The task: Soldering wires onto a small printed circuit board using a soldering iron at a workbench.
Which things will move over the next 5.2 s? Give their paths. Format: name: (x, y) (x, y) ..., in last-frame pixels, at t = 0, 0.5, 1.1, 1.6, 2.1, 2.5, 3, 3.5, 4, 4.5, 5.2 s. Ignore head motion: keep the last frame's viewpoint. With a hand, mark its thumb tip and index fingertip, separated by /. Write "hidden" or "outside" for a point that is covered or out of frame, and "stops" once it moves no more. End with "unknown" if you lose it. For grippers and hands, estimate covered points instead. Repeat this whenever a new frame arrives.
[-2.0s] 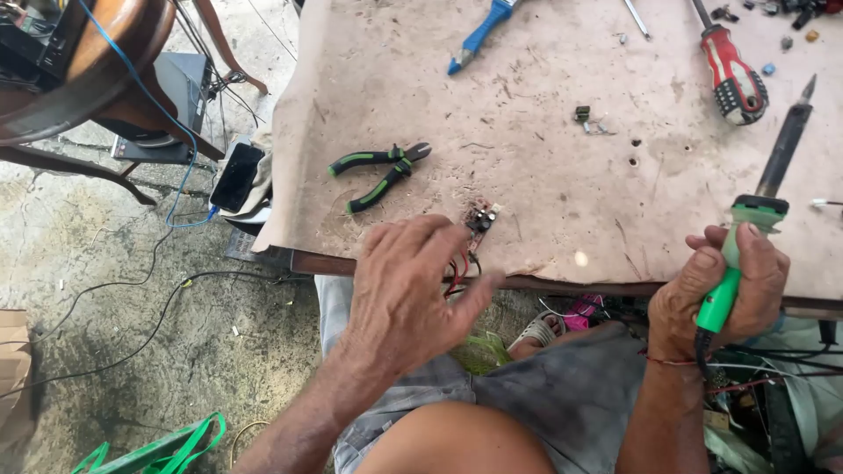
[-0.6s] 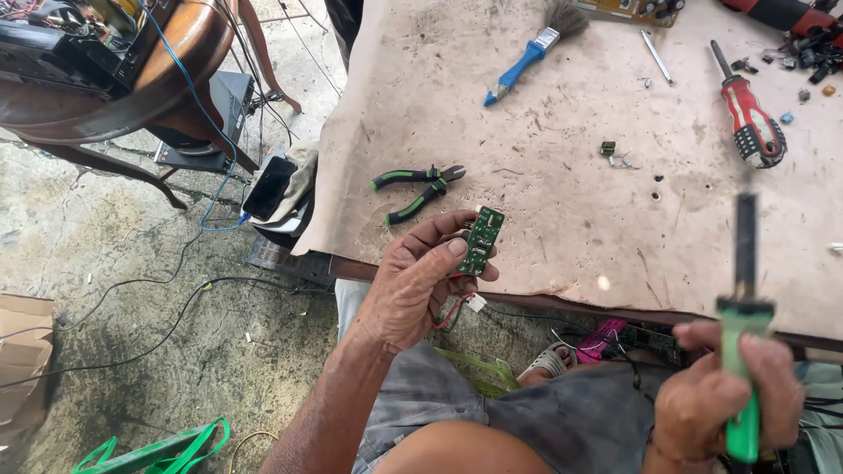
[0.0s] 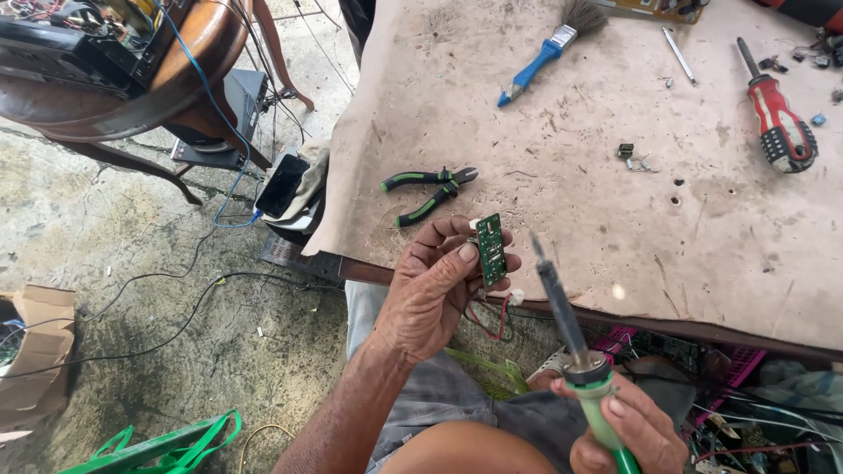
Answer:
green-handled soldering iron: (587, 375) (585, 373) (577, 375) (573, 364) (554, 363) (553, 362) (558, 363) (553, 362) (558, 371) (542, 373) (541, 373)
small green circuit board with red and black wires: (490, 249) (485, 256) (473, 251) stops
left hand: (471, 251)/(470, 235) (482, 277)/(477, 237) (471, 271)/(463, 245) (465, 273)/(460, 239) stops
right hand: (612, 405)/(582, 371) (610, 413)/(606, 374) (589, 432)/(602, 393) (590, 415)/(593, 379) (570, 415)/(573, 380) (568, 416)/(576, 380) (576, 417)/(580, 381) (571, 414)/(575, 378) (580, 424)/(582, 388) (559, 425)/(563, 388) (556, 431)/(564, 392)

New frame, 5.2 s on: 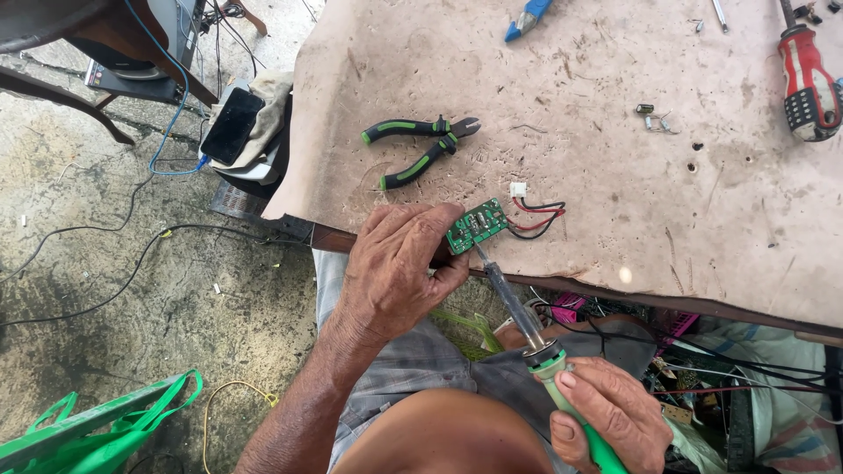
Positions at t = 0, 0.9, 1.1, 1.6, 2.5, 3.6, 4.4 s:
green-handled soldering iron: (544, 357) (576, 315) (579, 314) (576, 321) (580, 325) (581, 321) (582, 316)
left hand: (460, 245)/(458, 212) (459, 245)/(459, 212) (455, 246)/(460, 213) (457, 251)/(467, 223) (452, 258)/(470, 219) stops
right hand: (559, 418)/(569, 378) (614, 341)/(603, 315) (617, 344)/(604, 317) (615, 354)/(599, 323) (620, 361)/(605, 332) (619, 364)/(606, 335) (625, 360)/(610, 326)

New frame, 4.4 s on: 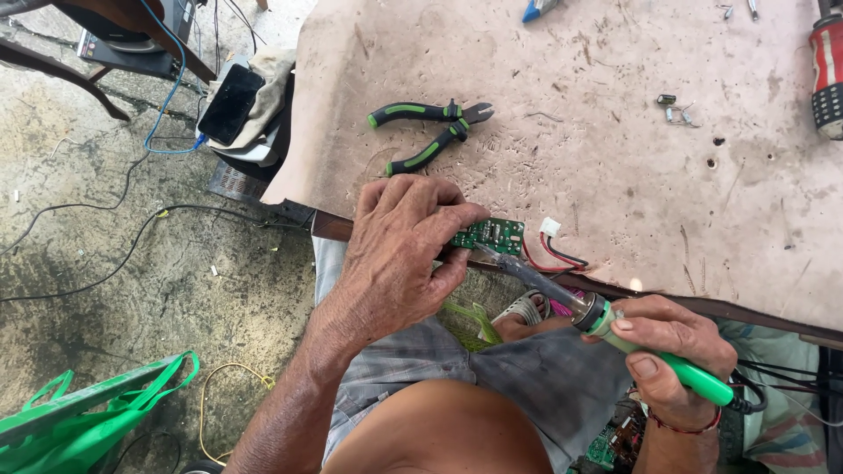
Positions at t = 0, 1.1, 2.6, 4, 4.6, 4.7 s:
green-handled soldering iron: (593, 315) (594, 313) (591, 328) stops
left hand: (458, 250)/(484, 215) (459, 250)/(475, 212) (460, 251)/(473, 215) (459, 250)/(471, 208) stops
right hand: (636, 361)/(621, 326) (638, 357)/(622, 322) (630, 380)/(620, 343) (624, 388)/(617, 346) (623, 380)/(615, 346) (623, 378)/(613, 343)

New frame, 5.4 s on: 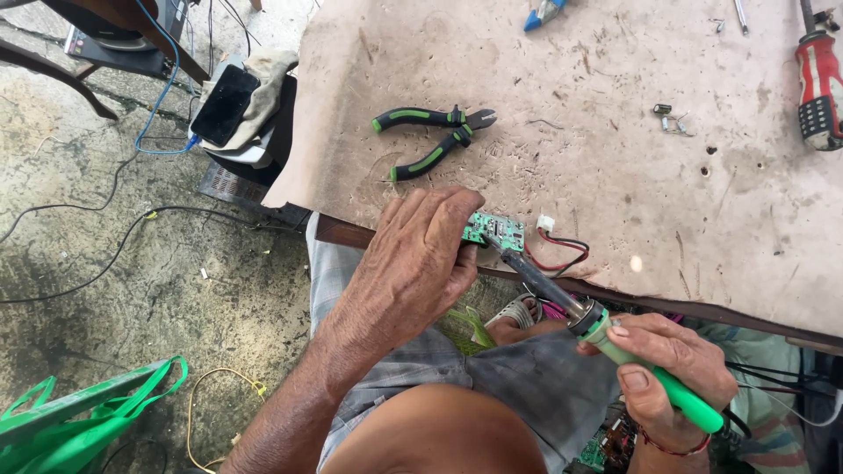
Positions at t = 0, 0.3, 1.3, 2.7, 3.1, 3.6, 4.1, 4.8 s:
green-handled soldering iron: (589, 320) (590, 320) (592, 330) (591, 224) (559, 218) (593, 187) stops
small green circuit board with red and black wires: (493, 230) (494, 230) (492, 226) (532, 263) (537, 268) (555, 240) (547, 232) (549, 229)
left hand: (461, 249)/(476, 214) (463, 249)/(477, 219) (462, 250)/(475, 216) (512, 290)/(505, 249) (515, 297)/(500, 246) (530, 281)/(522, 237) (522, 251)/(505, 235) (533, 258)/(513, 241)
right hand: (626, 366)/(615, 334) (627, 365)/(616, 333) (624, 380)/(618, 342) (554, 287)/(585, 269) (551, 292)/(574, 251) (564, 266)/(609, 221) (546, 259)/(607, 209) (549, 257)/(607, 213)

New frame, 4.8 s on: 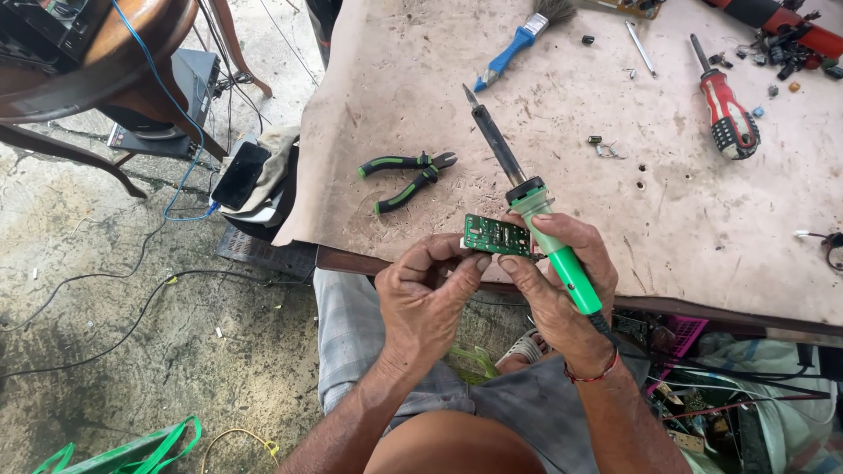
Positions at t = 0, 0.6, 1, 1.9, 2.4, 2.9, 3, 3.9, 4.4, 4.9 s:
green-handled soldering iron: (528, 198) (598, 264) (545, 342) (510, 340) (500, 339) (498, 343) (496, 344) stops
small green circuit board with red and black wires: (497, 236) (442, 215) (441, 223) (430, 233) stops
left hand: (488, 261)/(472, 250) (431, 234)/(420, 221) (429, 245)/(416, 241) (418, 256)/(412, 245) stops
right hand: (500, 258)/(537, 217) (615, 307)/(595, 300) (564, 397)/(567, 363) (531, 389)/(531, 354) (521, 385)/(518, 353) (517, 391)/(515, 358) (518, 391)/(514, 357) (505, 390)/(507, 362) (506, 399)/(511, 366) (503, 391)/(510, 361)

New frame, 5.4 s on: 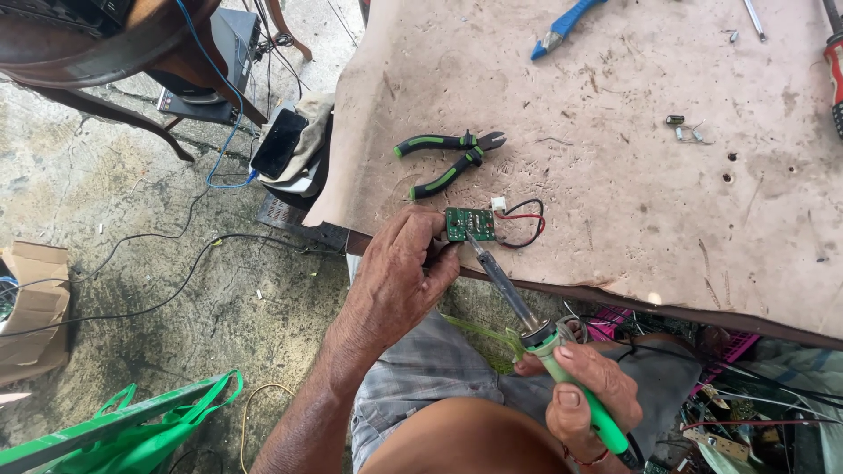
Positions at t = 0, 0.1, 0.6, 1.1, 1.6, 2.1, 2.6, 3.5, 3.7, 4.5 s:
left hand: (454, 249)/(445, 239) (454, 250)/(445, 235) (451, 249)/(443, 239) (452, 249)/(444, 235) (452, 247)/(441, 240) (455, 247)/(446, 235) (449, 248)/(449, 230) (446, 245)/(446, 230) (435, 248)/(449, 234) (452, 240)/(451, 225)
right hand: (567, 381)/(560, 352) (568, 387)/(570, 350) (558, 376)/(556, 345) (562, 374)/(560, 343) (554, 382)/(557, 352) (555, 383)/(558, 352) (551, 387)/(552, 354) (534, 390)/(542, 360) stops

